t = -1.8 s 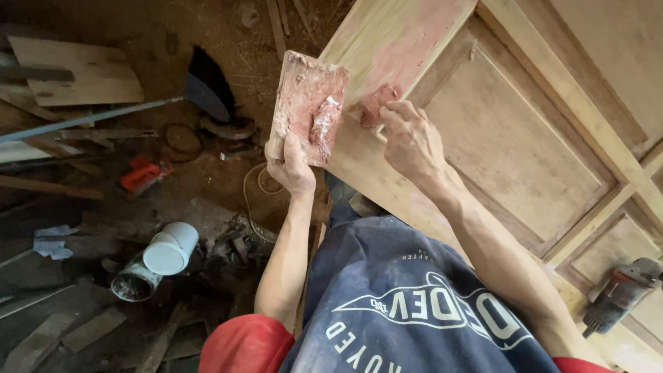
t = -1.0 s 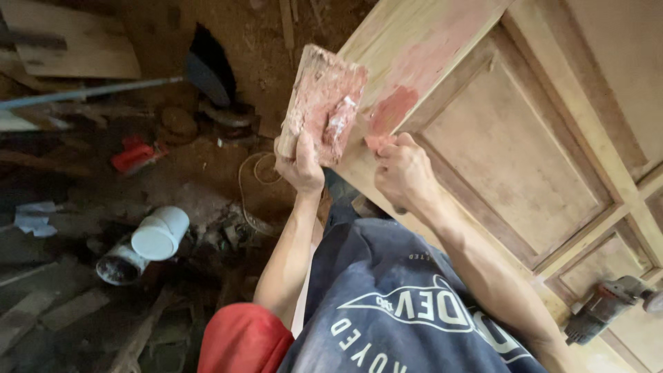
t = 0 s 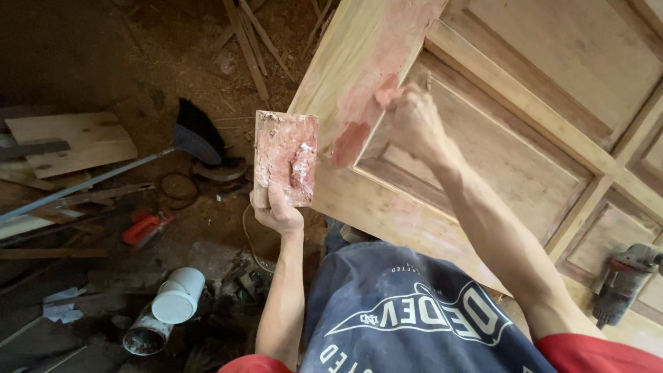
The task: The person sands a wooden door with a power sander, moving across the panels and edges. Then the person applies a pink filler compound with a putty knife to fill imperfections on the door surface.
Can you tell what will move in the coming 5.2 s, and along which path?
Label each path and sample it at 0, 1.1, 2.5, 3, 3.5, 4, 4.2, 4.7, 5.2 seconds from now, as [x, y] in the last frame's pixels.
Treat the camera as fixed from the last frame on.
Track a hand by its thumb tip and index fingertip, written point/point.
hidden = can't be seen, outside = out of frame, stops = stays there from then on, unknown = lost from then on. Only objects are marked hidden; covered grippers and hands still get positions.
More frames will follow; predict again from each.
wooden block with pink filler: [286, 159] [286, 159] [332, 97] [353, 79] [310, 19] [313, 12] [310, 12] [311, 16] [318, 25]
putty knife: [392, 97] [400, 84] [402, 142] [383, 147] [407, 25] [413, 11] [402, 23] [416, 9] [406, 8]
left hand: [273, 186]/[268, 175] [273, 186]/[266, 176] [307, 126]/[318, 135] [329, 110]/[324, 97] [291, 44]/[284, 52] [301, 44]/[292, 54] [298, 45]/[289, 53] [301, 48]/[290, 59] [309, 55]/[293, 65]
right hand: [391, 115]/[386, 111] [403, 101]/[391, 94] [406, 163]/[399, 145] [402, 162]/[387, 156] [404, 47]/[407, 31] [404, 31]/[396, 24] [404, 48]/[398, 44] [427, 22]/[416, 11] [409, 25]/[397, 23]

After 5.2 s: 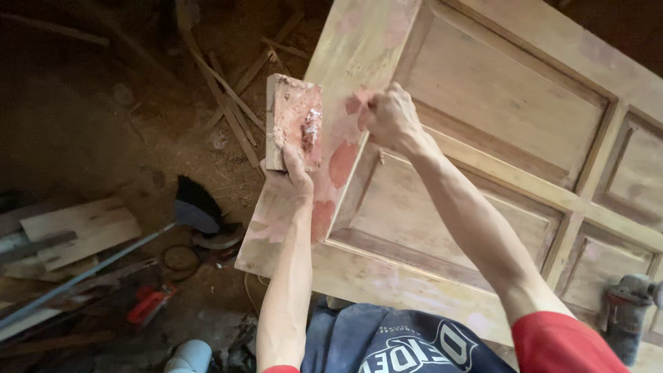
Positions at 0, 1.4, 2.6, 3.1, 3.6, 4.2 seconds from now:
wooden block with pink filler: [294, 122] [296, 118] [289, 97] [295, 110] stops
putty knife: [366, 102] [424, 12] [324, 131] outside outside [422, 10]
left hand: [289, 149]/[277, 154] [293, 143]/[280, 151] [286, 126]/[272, 132] [293, 135]/[279, 144] stops
right hand: [370, 114]/[360, 113] [424, 28]/[420, 16] [333, 143]/[324, 139] outside outside [425, 22]/[424, 17]

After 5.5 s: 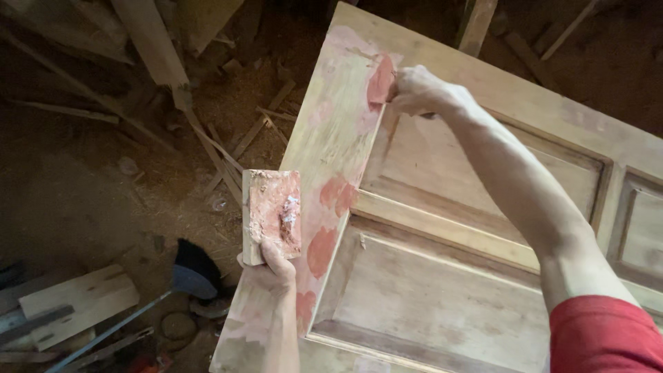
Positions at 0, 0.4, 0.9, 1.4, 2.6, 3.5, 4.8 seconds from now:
wooden block with pink filler: [272, 216] [273, 214] [274, 213] [269, 213] [255, 213] [273, 220] [281, 220]
putty knife: [391, 89] [394, 82] [394, 70] [385, 69] [348, 91] [392, 84] [391, 124]
left hand: [269, 240]/[257, 247] [268, 240]/[255, 245] [268, 239]/[257, 246] [264, 236]/[253, 239] [248, 236]/[233, 227] [267, 246]/[260, 249] [277, 246]/[266, 251]
right hand: [398, 104]/[394, 100] [404, 101]/[397, 87] [396, 83]/[395, 87] [384, 71]/[389, 75] [348, 83]/[354, 82] [390, 86]/[392, 82] [411, 130]/[400, 127]

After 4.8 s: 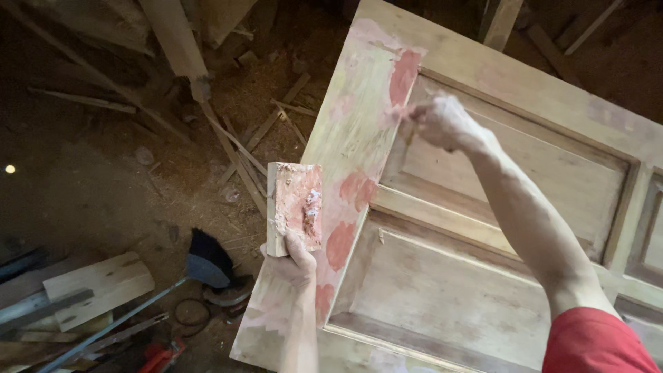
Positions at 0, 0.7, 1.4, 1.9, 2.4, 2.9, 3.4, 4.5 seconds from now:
wooden block with pink filler: [294, 208] [295, 203] [296, 202] [294, 198] [295, 192] [304, 191] [391, 254] [628, 251]
putty knife: [406, 113] [370, 35] [372, 43] [364, 48] [370, 89] [460, 320] [493, 366] outside
left hand: [291, 234]/[279, 239] [292, 230]/[280, 236] [293, 231]/[280, 236] [295, 225]/[281, 232] [294, 220]/[279, 227] [296, 211]/[281, 207] [376, 278]/[363, 264] [625, 273]/[590, 261]
right hand: [427, 119]/[415, 116] [372, 47]/[364, 36] [361, 54]/[376, 53] [379, 59]/[362, 60] [351, 84]/[360, 82] [457, 320]/[447, 300] [495, 359]/[489, 341] outside

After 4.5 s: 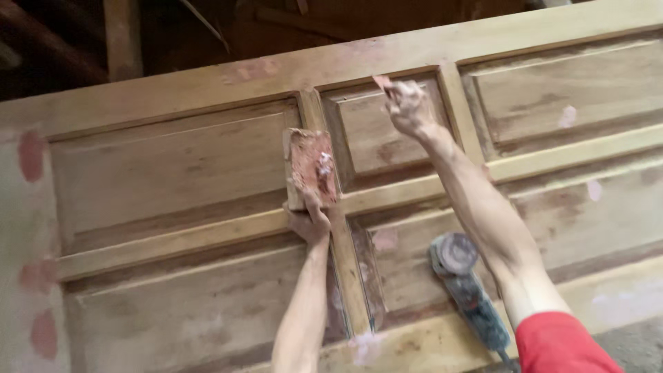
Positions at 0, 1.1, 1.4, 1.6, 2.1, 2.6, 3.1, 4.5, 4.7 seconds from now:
putty knife: [390, 90] [394, 34] [392, 43] [384, 59] [368, 43] [352, 41] [410, 40] [422, 38] [372, 74]
left hand: [310, 192]/[301, 195] [320, 198]/[309, 195] [319, 198]/[306, 198] [320, 196]/[306, 197] [320, 196]/[308, 197] [323, 197]/[308, 196] [325, 197]/[309, 198] [323, 203]/[307, 202] [317, 202]/[307, 206]
right hand: [386, 97]/[378, 77] [408, 50]/[388, 48] [410, 51]/[401, 51] [384, 57]/[379, 58] [359, 47]/[372, 52] [373, 46]/[349, 43] [420, 39]/[404, 42] [409, 48]/[398, 45] [387, 84]/[372, 81]

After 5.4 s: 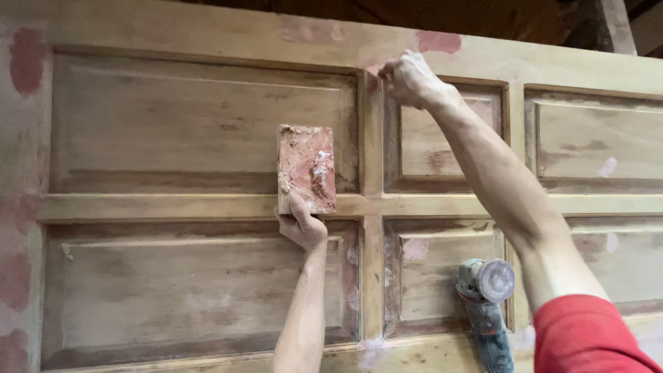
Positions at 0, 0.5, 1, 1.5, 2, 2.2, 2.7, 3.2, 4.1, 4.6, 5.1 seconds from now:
wooden block with pink filler: [307, 170] [307, 167] [307, 250] [314, 298] [373, 355] outside outside [612, 350] [634, 278] [631, 279] [634, 284]
putty knife: [381, 73] [379, 138] [417, 354] [374, 366] outside outside outside outside outside outside outside
left hand: [295, 197]/[293, 194] [294, 195]/[294, 194] [280, 277]/[288, 279] [288, 313]/[290, 303] [352, 368]/[349, 362] outside outside [599, 351]/[582, 343] [630, 284]/[610, 279] [630, 281]/[607, 278] [637, 292]/[609, 278]
right hand: [393, 83]/[385, 83] [372, 136]/[384, 143] [412, 346]/[410, 327] [373, 363]/[375, 343] outside outside outside outside outside outside outside

